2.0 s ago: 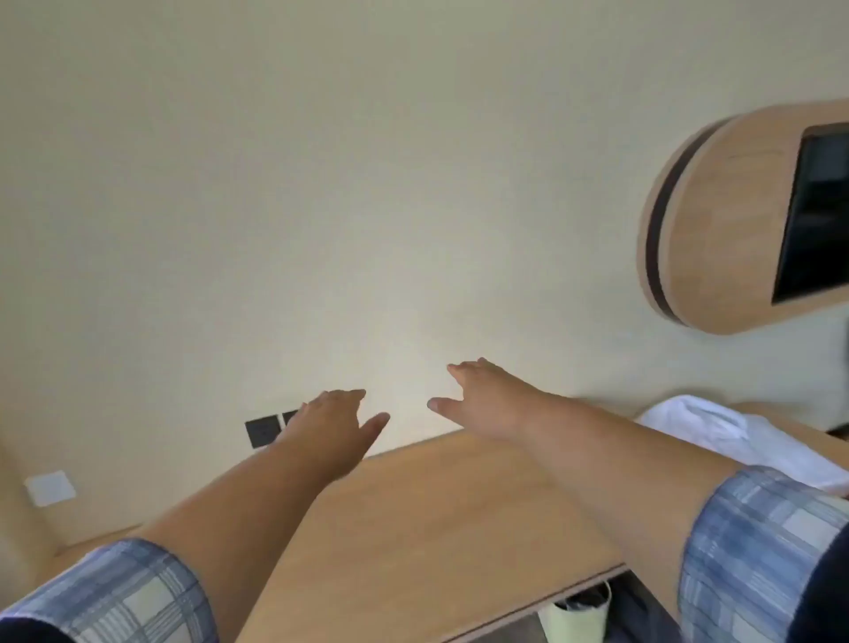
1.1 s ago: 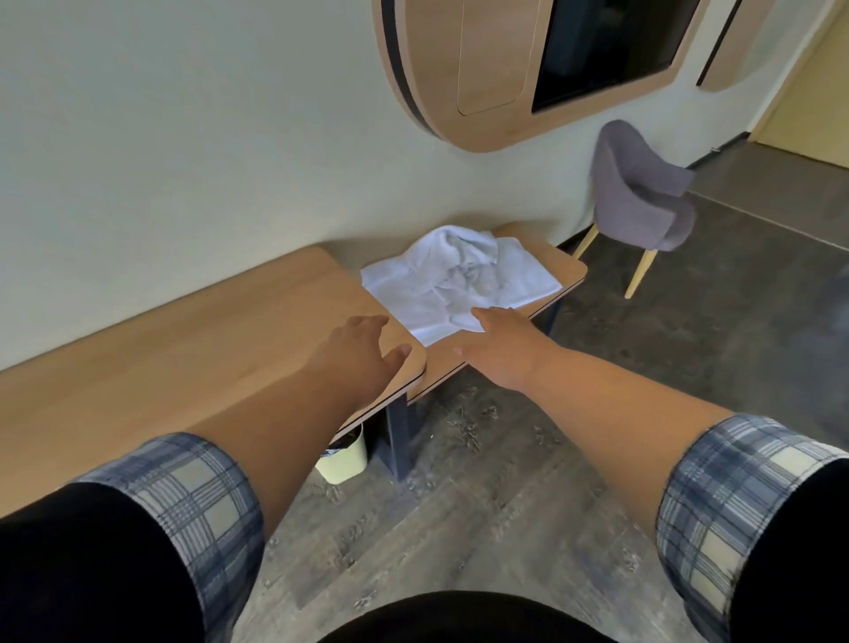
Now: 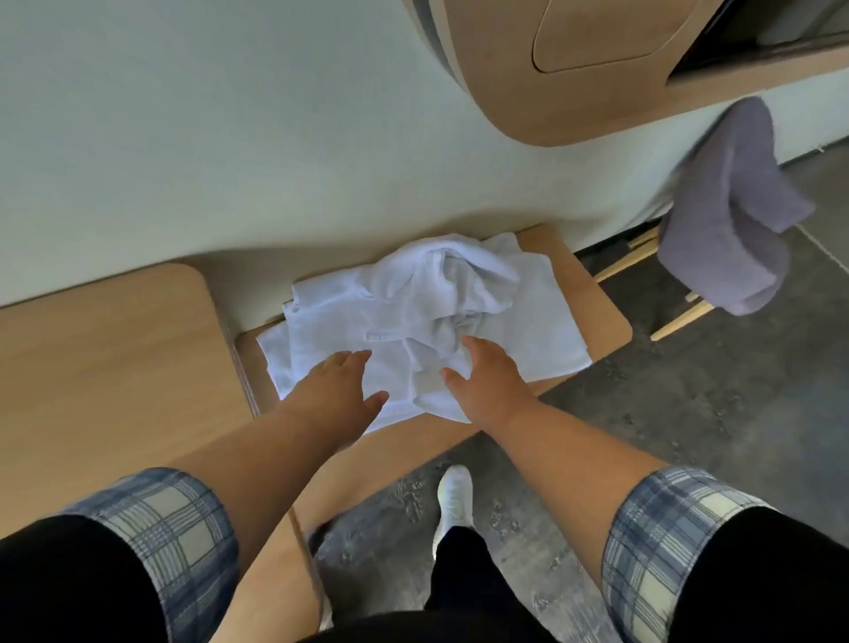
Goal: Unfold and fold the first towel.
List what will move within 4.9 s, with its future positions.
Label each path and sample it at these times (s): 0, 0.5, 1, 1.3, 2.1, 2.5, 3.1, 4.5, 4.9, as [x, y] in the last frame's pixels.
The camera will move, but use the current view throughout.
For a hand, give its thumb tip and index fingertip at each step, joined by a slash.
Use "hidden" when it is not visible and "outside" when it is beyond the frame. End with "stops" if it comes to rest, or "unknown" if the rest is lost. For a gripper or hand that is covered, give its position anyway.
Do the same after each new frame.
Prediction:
white grid-embossed hotel towel: [435, 302] [435, 302] [437, 286] [443, 288] [465, 253] [384, 231] hidden hidden outside
left hand: [385, 387]/[365, 344] [420, 302]/[398, 281] [434, 289]/[413, 290] [419, 300]/[423, 288] [449, 217]/[466, 205] [370, 194]/[370, 158] unknown
right hand: [441, 368]/[461, 340] [437, 280]/[454, 259] [449, 326]/[450, 323] [447, 337]/[449, 315] [450, 276]/[460, 206] [371, 240]/[380, 214] unknown

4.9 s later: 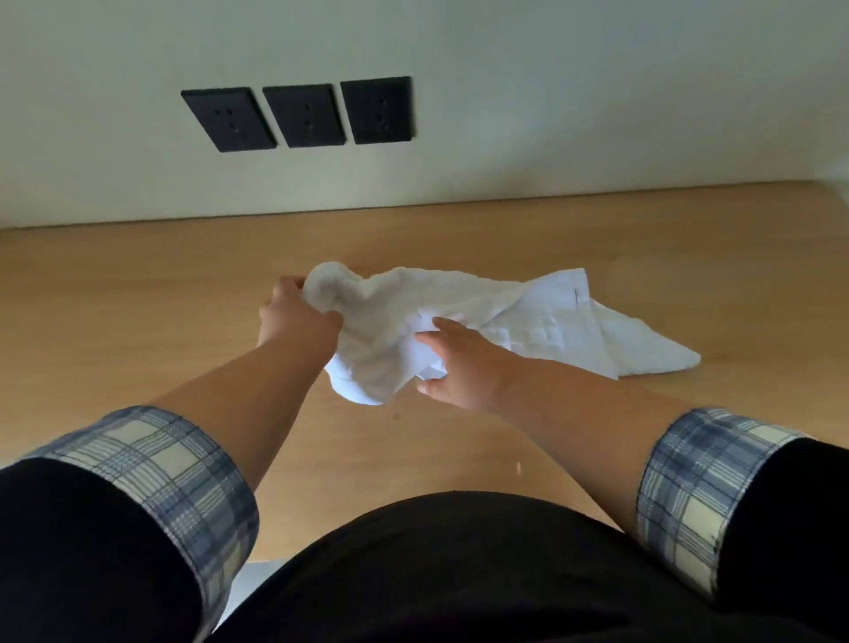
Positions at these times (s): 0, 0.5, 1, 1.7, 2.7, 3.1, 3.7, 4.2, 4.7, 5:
white grid-embossed hotel towel: [478, 316] [469, 319] [486, 308] [480, 322] [510, 307] [565, 354] [558, 345] [545, 335] [524, 346] [503, 335]
left hand: [329, 312]/[304, 282] [466, 367]/[466, 306] [587, 363]/[573, 272] [562, 335]/[550, 323] [606, 345]/[603, 300] [597, 330]/[579, 272] [564, 344]/[548, 300] [412, 336]/[393, 353] [393, 333]/[374, 359] [400, 309]/[386, 298]
right hand: [417, 383]/[419, 329] [576, 374]/[610, 335] [620, 392]/[639, 392] [642, 365]/[635, 366] [638, 357]/[649, 337] [718, 370]/[715, 359] [633, 356]/[628, 340] [416, 296]/[437, 301] [432, 304]/[432, 300] [420, 280]/[415, 272]

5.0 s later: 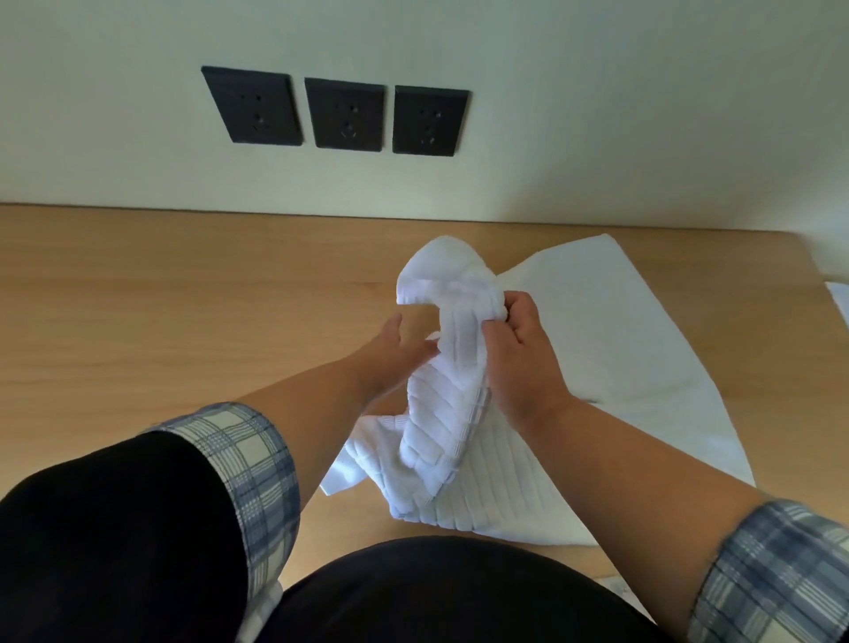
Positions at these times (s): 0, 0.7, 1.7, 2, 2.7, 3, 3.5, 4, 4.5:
white grid-embossed hotel towel: [564, 378] [497, 356] [432, 366] [435, 381] [379, 370] [370, 384] [416, 380] [440, 368] [462, 354]
left hand: [444, 341]/[414, 322] [266, 286]/[254, 284] [251, 484]/[225, 460] [267, 336]/[259, 313] [253, 283]/[249, 277] [212, 298]/[192, 273] [284, 354]/[273, 305] [373, 361]/[363, 311] [513, 374]/[487, 347]
right hand: [485, 316]/[481, 308] [408, 385]/[427, 334] [319, 434]/[321, 356] [326, 451]/[321, 376] [298, 238]/[302, 231] [247, 283]/[250, 231] [369, 315]/[387, 277] [451, 275]/[459, 256] [532, 316]/[541, 282]

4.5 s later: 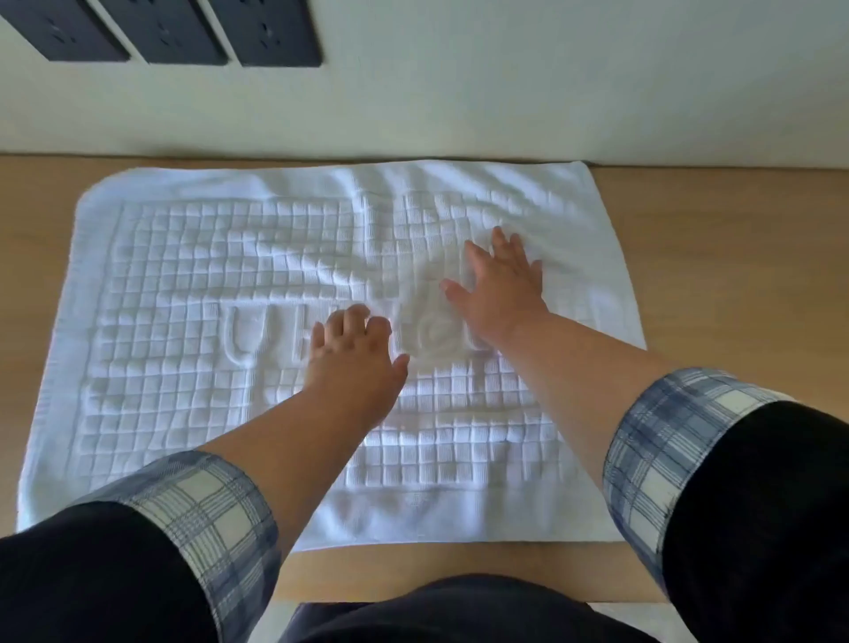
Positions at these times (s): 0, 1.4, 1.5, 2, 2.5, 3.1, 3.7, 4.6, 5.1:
white grid-embossed hotel towel: [345, 325] [351, 364] [351, 364] [351, 364] [351, 364] [351, 364] [387, 352] [423, 358] [408, 358]
left hand: [406, 351]/[385, 317] [295, 584]/[271, 516] [267, 601]/[248, 531] [173, 572]/[109, 531] [373, 601]/[375, 523] [551, 402]/[538, 346] [589, 391]/[561, 335] [699, 485]/[670, 423] [629, 437]/[647, 411]
right hand: [446, 280]/[470, 238] [345, 605]/[367, 512] [350, 612]/[369, 521] [307, 624]/[324, 533] [424, 638]/[445, 553] [574, 372]/[545, 367] [538, 234]/[552, 193] [628, 313]/[643, 281] [614, 318]/[618, 295]

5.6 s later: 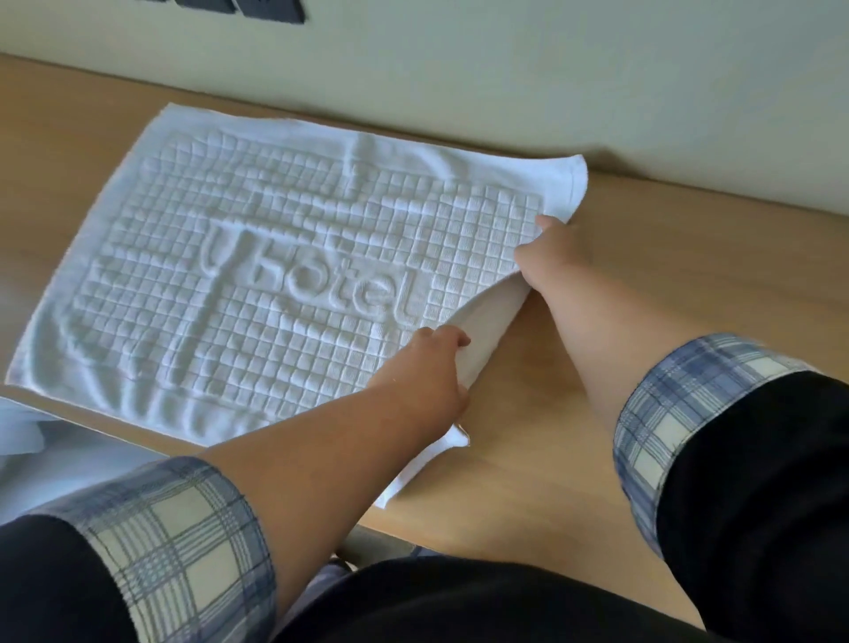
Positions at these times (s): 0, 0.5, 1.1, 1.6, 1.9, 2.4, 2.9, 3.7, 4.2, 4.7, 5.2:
white grid-embossed hotel towel: [302, 281] [261, 281] [124, 265] [158, 254] [172, 266] [202, 284] [252, 307] [250, 303] [277, 294] [273, 293] [236, 275]
left hand: [452, 385]/[464, 335] [324, 389]/[372, 315] [33, 314]/[81, 236] [35, 327]/[60, 273] [124, 333]/[134, 291] [114, 305]/[132, 252] [229, 295]/[223, 253] [192, 180]/[195, 179] [215, 171]/[226, 138] [178, 243]/[177, 210] [99, 272]/[93, 245]
right hand: [522, 245]/[540, 215] [386, 182]/[418, 119] [123, 125]/[139, 61] [97, 174]/[109, 133] [150, 207]/[158, 178] [244, 256]/[289, 219] [294, 326]/[344, 298] [362, 212]/[365, 222] [389, 209]/[407, 185] [301, 262]/[337, 233] [161, 254]/[197, 216]

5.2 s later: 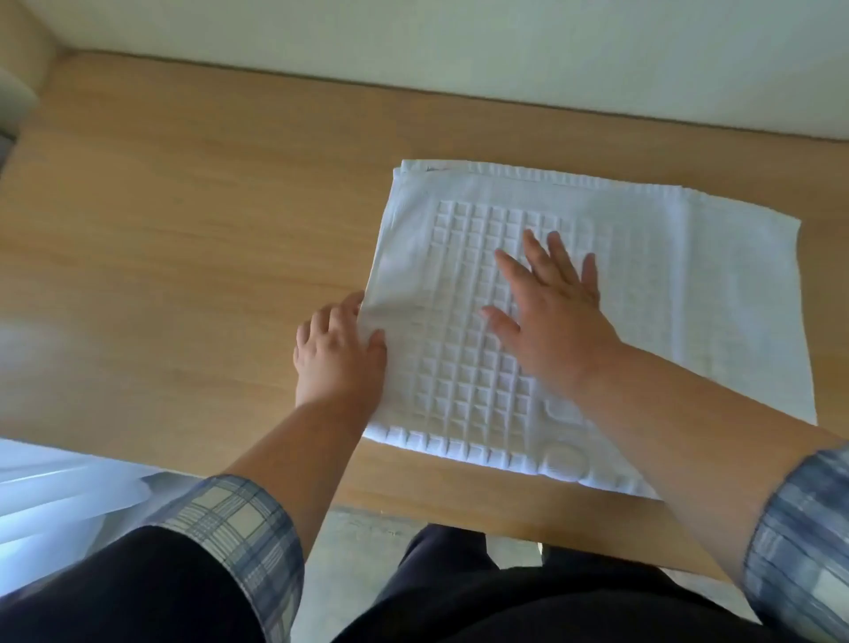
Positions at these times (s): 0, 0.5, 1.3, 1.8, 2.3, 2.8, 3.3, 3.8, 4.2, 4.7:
white grid-embossed hotel towel: [577, 318] [558, 310] [552, 330] stops
left hand: [376, 328]/[355, 294] [345, 394]/[344, 414] [420, 282]/[438, 221] [548, 300]/[536, 246] [661, 354]/[663, 292] [720, 436]/[692, 365] [679, 472]/[669, 403] [508, 470]/[470, 404] [480, 482]/[452, 416] [598, 481]/[595, 416]
right hand: [488, 302]/[502, 247] [377, 363]/[384, 304] [497, 253]/[493, 217] [562, 268]/[566, 230] [662, 263]/[675, 218] [714, 296]/[729, 249] [691, 388]/[695, 341] [679, 437]/[722, 390] [685, 463]/[722, 410] [679, 396]/[692, 347]

